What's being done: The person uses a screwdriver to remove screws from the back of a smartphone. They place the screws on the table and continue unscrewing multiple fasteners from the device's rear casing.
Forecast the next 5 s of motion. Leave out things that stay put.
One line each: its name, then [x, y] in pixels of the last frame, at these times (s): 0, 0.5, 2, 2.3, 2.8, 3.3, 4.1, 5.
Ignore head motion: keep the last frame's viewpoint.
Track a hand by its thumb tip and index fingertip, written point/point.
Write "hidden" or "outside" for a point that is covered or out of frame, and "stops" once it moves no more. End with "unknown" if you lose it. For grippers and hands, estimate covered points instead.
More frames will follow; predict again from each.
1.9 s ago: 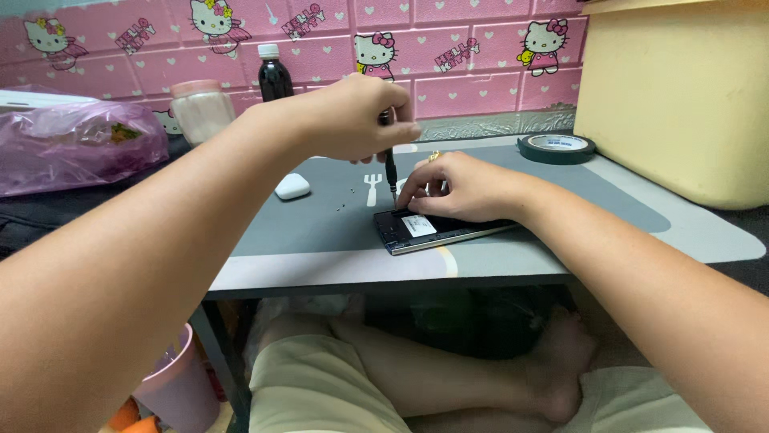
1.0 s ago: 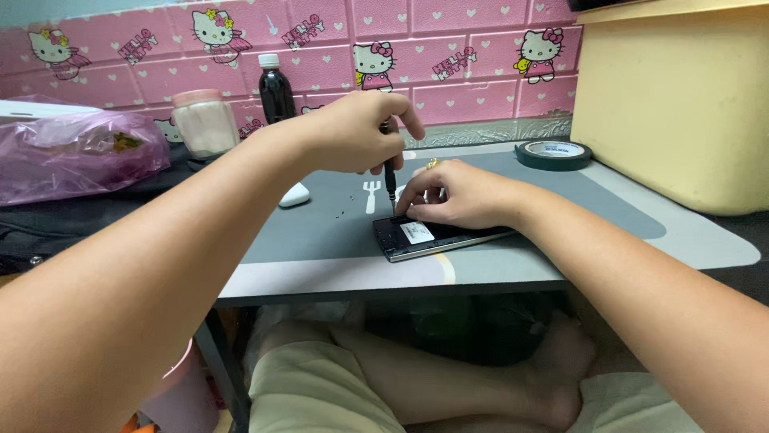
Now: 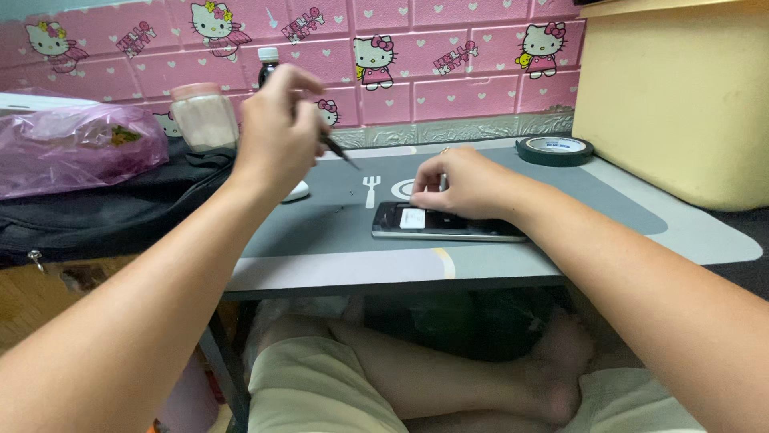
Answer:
black precision screwdriver: [329, 143] [296, 161] [299, 179] [301, 181] [330, 174] [346, 187] stops
black smartphone with open back: [448, 223] [438, 219] [401, 219] stops
left hand: [304, 108]/[324, 93] [262, 135]/[273, 118] [273, 147]/[282, 129] [276, 149]/[285, 131] [299, 144]/[309, 131] [320, 159]/[333, 145] [325, 159]/[338, 143] [322, 157]/[336, 138]
right hand: [413, 201]/[418, 203] [428, 192]/[412, 173] [438, 187]/[444, 185] [436, 189]/[441, 187] [432, 191]/[439, 186] [431, 190]/[439, 186] [414, 190]/[417, 184] [402, 208]/[400, 196]

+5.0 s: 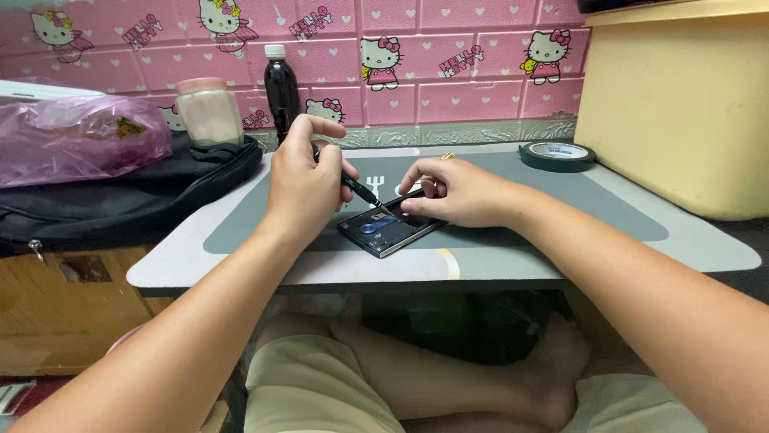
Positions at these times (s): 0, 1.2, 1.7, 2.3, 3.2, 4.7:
black precision screwdriver: [353, 184] [394, 169] [394, 170] [396, 171] [315, 173] [349, 177]
left hand: [330, 155]/[344, 136] [400, 141]/[417, 143] [398, 140]/[420, 143] [397, 144]/[427, 140] [296, 142]/[313, 129] [324, 152]/[338, 133]
right hand: [406, 209]/[404, 196] [404, 218]/[401, 215] [403, 218]/[399, 215] [401, 220]/[399, 217] [404, 242]/[395, 192] [398, 216]/[396, 214]

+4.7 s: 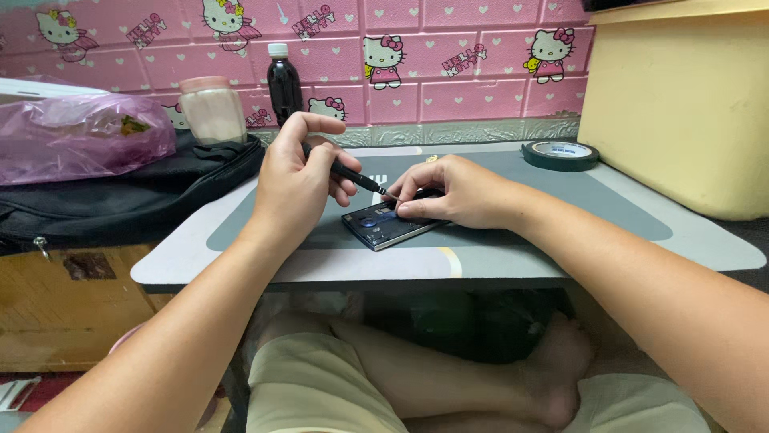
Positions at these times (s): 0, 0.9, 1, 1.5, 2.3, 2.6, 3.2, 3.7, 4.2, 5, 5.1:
black precision screwdriver: [351, 174] [353, 175] [352, 174] [354, 176] [357, 176] [357, 175] [347, 169] [332, 166] [338, 169] [347, 166] [347, 166]
left hand: [326, 150]/[340, 130] [330, 150]/[345, 131] [327, 147]/[343, 130] [329, 144]/[343, 130] [337, 135]/[348, 127] [334, 133]/[346, 126] [330, 125]/[340, 116] [319, 112]/[336, 101] [334, 119]/[351, 112] [350, 135]/[372, 134] [348, 137]/[372, 136]
right hand: [400, 213]/[398, 212] [400, 216]/[402, 213] [400, 216]/[401, 212] [400, 216]/[402, 213] [401, 218]/[405, 212] [400, 219]/[406, 213] [394, 221]/[386, 204] [398, 226]/[382, 210] [398, 226]/[383, 209] [395, 228]/[389, 209] [396, 229]/[389, 209]

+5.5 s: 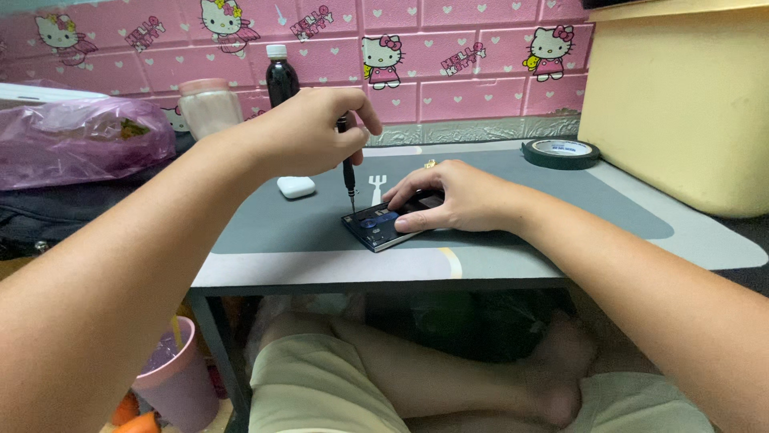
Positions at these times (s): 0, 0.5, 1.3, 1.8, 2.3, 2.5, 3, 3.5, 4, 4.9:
black precision screwdriver: [347, 167] [351, 168] [346, 168] [331, 137] [328, 163] [328, 163] [350, 159] [359, 172] [361, 172] [359, 166]
left hand: [349, 139]/[375, 138] [356, 137]/[382, 137] [345, 140]/[374, 136] [314, 100]/[334, 100] [309, 129]/[325, 125] [310, 132]/[325, 126] [316, 128]/[328, 119] [331, 143]/[342, 134] [331, 142]/[344, 134] [348, 115]/[362, 107]
right hand: [394, 229]/[388, 211] [395, 229]/[389, 209] [397, 228]/[389, 209] [403, 207]/[402, 203] [415, 201]/[411, 194] [415, 199]/[411, 193] [408, 200]/[398, 184] [403, 203]/[402, 195] [407, 205]/[410, 199] [400, 212]/[388, 208]

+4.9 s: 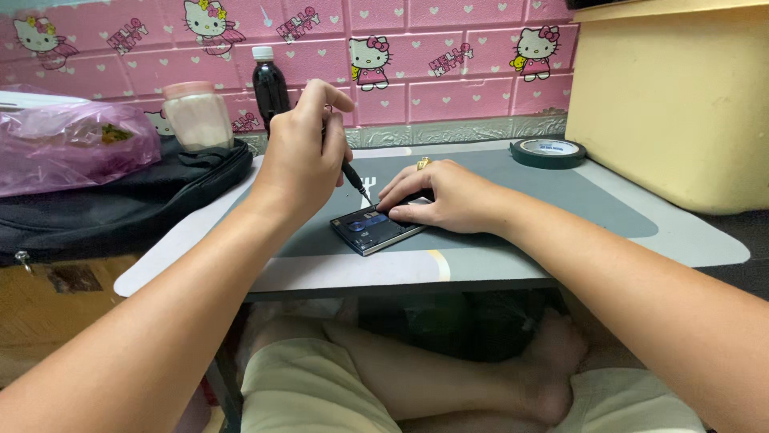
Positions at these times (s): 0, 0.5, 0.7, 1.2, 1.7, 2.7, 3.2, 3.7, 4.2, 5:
black precision screwdriver: [347, 170] [354, 169] [360, 166] [366, 162] [365, 164] [364, 165] [359, 161] [324, 165] [322, 162] [350, 170]
left hand: [335, 119]/[348, 111] [347, 115]/[360, 110] [361, 119]/[377, 117] [372, 132]/[393, 134] [370, 135]/[391, 136] [365, 140]/[387, 136] [352, 129]/[376, 125] [309, 131]/[325, 126] [306, 129]/[323, 122] [326, 143]/[341, 129]
right hand: [389, 215]/[377, 211] [390, 215]/[378, 212] [390, 215]/[378, 211] [390, 214]/[378, 210] [389, 215]/[378, 210] [389, 215]/[378, 212] [391, 216]/[378, 210] [390, 217]/[377, 213] [397, 204]/[389, 190] [396, 204]/[393, 197]

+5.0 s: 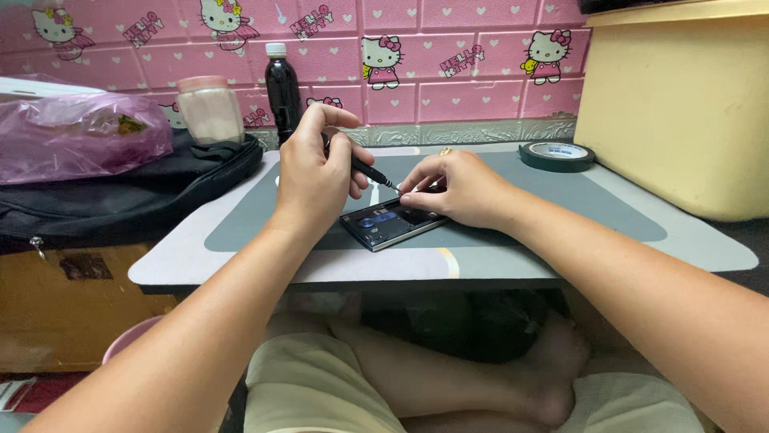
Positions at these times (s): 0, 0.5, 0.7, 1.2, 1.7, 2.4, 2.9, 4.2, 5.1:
black precision screwdriver: [363, 167] [365, 167] [364, 167] [367, 171] [360, 178] [396, 179] [412, 172] [407, 176] [321, 167]
left hand: [340, 140]/[355, 126] [340, 138]/[357, 127] [339, 139]/[356, 126] [345, 141]/[361, 130] [332, 128]/[346, 113] [394, 121]/[413, 114] [423, 140]/[446, 144] [411, 147]/[443, 149] [289, 119]/[304, 110]
right hand: [406, 202]/[403, 195] [404, 201]/[404, 196] [405, 201]/[404, 197] [405, 203]/[404, 197] [416, 205]/[403, 205] [427, 210]/[408, 217] [423, 207]/[400, 213] [422, 208]/[399, 215] [400, 237]/[393, 193]

